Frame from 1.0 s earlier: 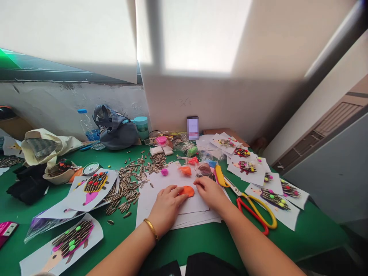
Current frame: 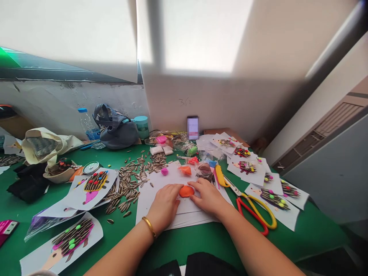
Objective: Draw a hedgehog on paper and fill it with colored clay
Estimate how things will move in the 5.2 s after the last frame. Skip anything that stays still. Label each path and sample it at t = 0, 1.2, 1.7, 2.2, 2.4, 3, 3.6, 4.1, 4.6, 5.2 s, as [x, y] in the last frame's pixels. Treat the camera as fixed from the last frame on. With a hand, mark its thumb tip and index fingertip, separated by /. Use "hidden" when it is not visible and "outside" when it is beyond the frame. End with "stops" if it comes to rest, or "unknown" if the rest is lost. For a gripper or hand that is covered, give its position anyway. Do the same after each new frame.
left hand: [176, 200]/[184, 187] [177, 201]/[179, 179] stops
right hand: [192, 195]/[187, 184] [184, 201]/[179, 192] [186, 197]/[181, 189] [186, 199]/[180, 194] [187, 199]/[180, 195] [187, 200]/[180, 198] [188, 201]/[181, 199] [183, 196]/[180, 180] [184, 192]/[183, 176] [183, 193]/[183, 177]

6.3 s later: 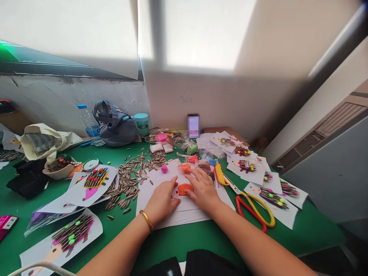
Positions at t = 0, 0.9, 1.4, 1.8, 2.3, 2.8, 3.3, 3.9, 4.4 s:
right hand: [186, 190]/[185, 176] [188, 191]/[188, 173] [191, 188]/[191, 172] [196, 189]/[192, 182] [193, 203]/[188, 192] [193, 202]/[189, 194] [195, 198]/[192, 190] [189, 201]/[190, 185] [185, 199]/[187, 184]

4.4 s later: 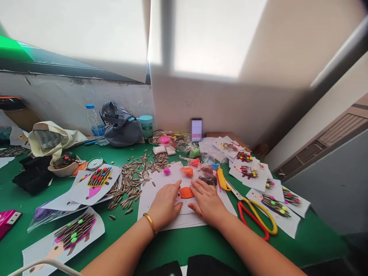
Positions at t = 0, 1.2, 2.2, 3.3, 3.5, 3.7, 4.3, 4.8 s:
right hand: [188, 202]/[189, 187] [184, 204]/[185, 188] [181, 201]/[183, 188] [191, 194]/[188, 185] [193, 193]/[190, 185] [190, 196]/[187, 187] [197, 195]/[193, 191] [197, 197]/[193, 194]

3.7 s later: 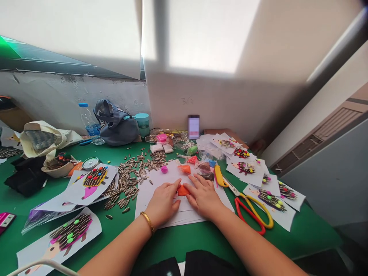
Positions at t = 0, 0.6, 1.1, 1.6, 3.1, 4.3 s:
left hand: [177, 201]/[182, 180] [177, 201]/[182, 180] [177, 201]/[181, 180] [177, 201]/[181, 181] [179, 200]/[186, 192] [177, 188]/[175, 194]
right hand: [188, 194]/[185, 184] [194, 192]/[190, 189] [195, 194]/[190, 192] [191, 198]/[186, 195] [196, 195]/[189, 192] [204, 165]/[202, 162]

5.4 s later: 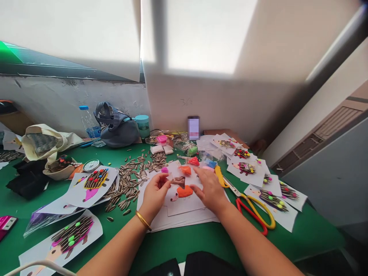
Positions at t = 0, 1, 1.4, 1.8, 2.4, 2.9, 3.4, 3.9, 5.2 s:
bag of black clay: [201, 177] [186, 188] [186, 190] [188, 189] [188, 189] [189, 188] [200, 176] stops
left hand: [171, 181]/[169, 176] [179, 189]/[184, 184] [179, 189]/[181, 189] [178, 189]/[181, 187] [175, 188]/[179, 186] [175, 185]/[176, 186] [175, 184]/[173, 184] [179, 187]/[176, 191] [184, 192]/[185, 192]
right hand: [192, 185]/[193, 170] [189, 192]/[183, 188] [187, 193]/[182, 191] [188, 192]/[185, 192] [188, 192]/[185, 193] [190, 191]/[187, 190] [203, 177]/[201, 175] [196, 185]/[191, 175] [186, 193]/[183, 192]

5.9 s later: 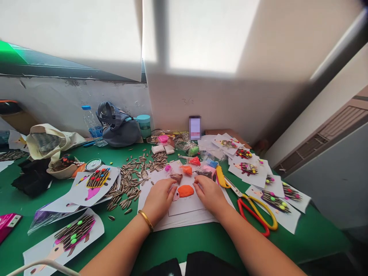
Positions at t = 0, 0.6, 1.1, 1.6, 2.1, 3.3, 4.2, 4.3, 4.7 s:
orange clay piece: [186, 191] [185, 200] [186, 204] [186, 204] [186, 204] [185, 208] [181, 198] [180, 197] [183, 202]
paper with hedgehog drawing: [187, 199] [189, 206] [190, 211] [190, 211] [190, 211] [189, 213] [184, 203] [183, 202] [186, 211]
left hand: [175, 188]/[178, 184] [174, 193]/[179, 188] [177, 196]/[185, 193] [178, 199]/[186, 194] [176, 199]/[176, 195] [176, 198]/[177, 195] [175, 189]/[178, 193] [173, 189]/[176, 191] [185, 194]/[185, 194]
right hand: [196, 184]/[194, 185] [191, 189]/[188, 190] [190, 190]/[186, 190] [193, 185]/[190, 187] [194, 184]/[192, 185] [195, 185]/[194, 187] [200, 178]/[198, 178] [199, 179]/[198, 179] [188, 193]/[183, 194]

